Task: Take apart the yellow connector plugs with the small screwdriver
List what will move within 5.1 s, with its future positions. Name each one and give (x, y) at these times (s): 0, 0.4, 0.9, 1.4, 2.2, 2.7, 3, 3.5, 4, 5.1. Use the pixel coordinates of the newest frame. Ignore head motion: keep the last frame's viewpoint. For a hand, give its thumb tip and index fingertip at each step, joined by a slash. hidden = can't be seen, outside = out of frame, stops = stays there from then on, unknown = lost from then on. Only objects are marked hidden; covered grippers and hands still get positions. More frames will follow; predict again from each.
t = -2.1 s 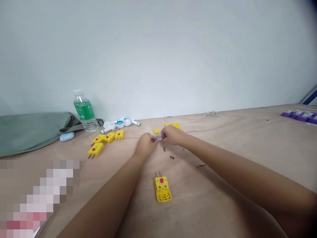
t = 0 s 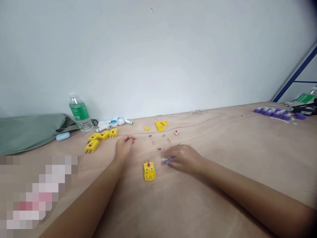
small purple-handled screwdriver: (169, 161) (170, 165) (166, 162) (169, 159) (137, 133) (143, 121) (172, 134) (182, 151) (144, 140) (157, 149)
thin metal pin: (181, 153) (181, 153) (181, 153) (181, 153) (181, 153) (181, 153) (181, 153) (159, 150) (137, 146) (136, 148)
left hand: (134, 136)/(134, 135) (145, 179)/(144, 160) (146, 181)/(145, 161) (147, 181)/(146, 157) (143, 180)/(144, 164) (143, 180)/(144, 164) (143, 178)/(144, 165) (143, 177)/(142, 163) (143, 179)/(140, 158) (146, 183)/(149, 173)
right hand: (170, 161)/(164, 159) (172, 166)/(164, 162) (167, 162)/(159, 158) (168, 160)/(163, 159) (135, 136)/(135, 133) (140, 126)/(139, 124) (170, 139)/(167, 137) (183, 149)/(176, 151) (142, 143)/(140, 142) (152, 151)/(150, 148)

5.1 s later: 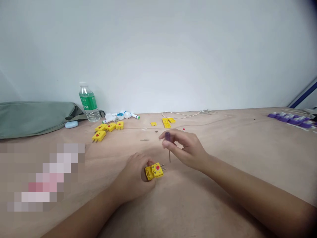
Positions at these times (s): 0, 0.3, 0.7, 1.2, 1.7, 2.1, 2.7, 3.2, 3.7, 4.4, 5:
small purple-handled screwdriver: (168, 143) (164, 149) (165, 148) (162, 155) (157, 153) (161, 149) (159, 149) (157, 145) (157, 146) (160, 147) (161, 149)
right hand: (163, 145)/(160, 141) (161, 148)/(162, 149) (161, 148)/(164, 149) (156, 158)/(158, 142) (152, 153)/(156, 151) (160, 142)/(155, 145) (159, 151)/(156, 143) (156, 145)/(155, 141) (154, 153)/(153, 145) (154, 157)/(161, 154) (153, 162)/(158, 156)

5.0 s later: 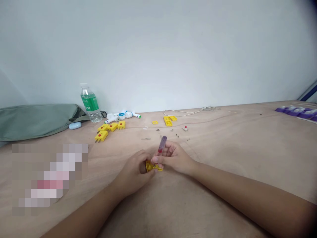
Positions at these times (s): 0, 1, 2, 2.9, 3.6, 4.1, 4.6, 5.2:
small purple-handled screwdriver: (161, 147) (154, 146) (150, 156) (174, 131) (171, 119) (159, 141) (159, 140) (156, 140)
left hand: (153, 170)/(156, 166) (153, 168)/(157, 166) (152, 159)/(150, 158) (149, 156)/(152, 157) (147, 170)/(153, 159) (156, 175)/(157, 164) (156, 175)/(155, 167) (157, 176)/(154, 167)
right hand: (153, 160)/(158, 155) (155, 157)/(152, 159) (154, 164)/(151, 157) (175, 132)/(173, 131) (173, 123)/(169, 117) (158, 146)/(157, 146) (155, 145)/(160, 143) (153, 146)/(152, 129)

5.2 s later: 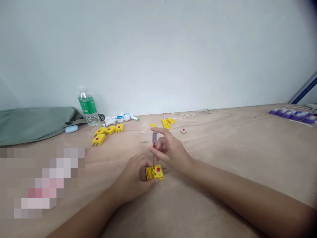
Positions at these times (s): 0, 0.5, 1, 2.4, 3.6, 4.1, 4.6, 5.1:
small purple-handled screwdriver: (155, 143) (155, 147) (155, 144) (155, 147) (157, 152) (158, 140) (162, 139) (153, 152)
left hand: (155, 180)/(153, 171) (155, 178)/(153, 171) (156, 179)/(154, 170) (157, 181)/(160, 167) (157, 178)/(156, 166) (156, 179)/(155, 168) (156, 170)/(157, 168) (151, 161)/(155, 160)
right hand: (152, 150)/(150, 132) (147, 145)/(158, 143) (152, 141)/(152, 140) (154, 157)/(157, 158) (156, 165)/(156, 162) (156, 155)/(151, 157) (157, 154)/(153, 155) (156, 161)/(151, 156)

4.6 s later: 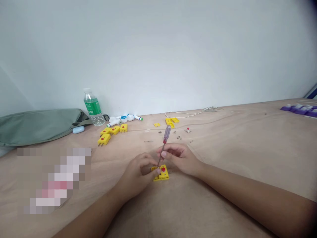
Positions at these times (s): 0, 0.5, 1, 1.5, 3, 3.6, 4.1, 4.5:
small purple-handled screwdriver: (166, 139) (158, 152) (168, 140) (178, 127) (164, 148) (167, 144) (164, 146) (163, 147)
left hand: (161, 170)/(161, 168) (155, 160)/(159, 160) (155, 160)/(161, 158) (154, 163)/(159, 160) (163, 178)/(168, 166) stops
right hand: (161, 154)/(157, 154) (161, 161)/(156, 156) (173, 143)/(170, 144) (180, 136)/(180, 133) (164, 156)/(159, 138) (159, 142)/(168, 141) (159, 148)/(165, 141) (163, 144)/(155, 147)

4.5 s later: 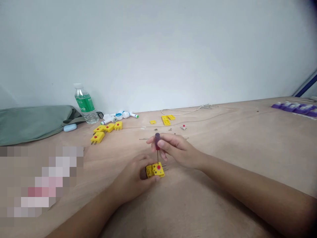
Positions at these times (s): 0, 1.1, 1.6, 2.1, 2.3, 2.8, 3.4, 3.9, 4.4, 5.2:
small purple-handled screwdriver: (158, 145) (161, 141) (162, 145) (161, 139) (167, 142) (158, 138) (155, 142) (158, 144) (167, 148) (165, 149)
left hand: (157, 176)/(163, 165) (157, 178)/(162, 166) (158, 177)/(166, 165) (157, 178)/(162, 167) (157, 178)/(160, 169) (158, 178)/(162, 168) (157, 178)/(161, 169) stops
right hand: (157, 142)/(149, 145) (163, 141)/(155, 141) (157, 155)/(162, 150) (159, 152)/(158, 151) (158, 157)/(163, 156) (158, 154)/(153, 151) (157, 156)/(154, 158) (158, 157)/(156, 160) (158, 161)/(159, 160) (157, 161)/(163, 160)

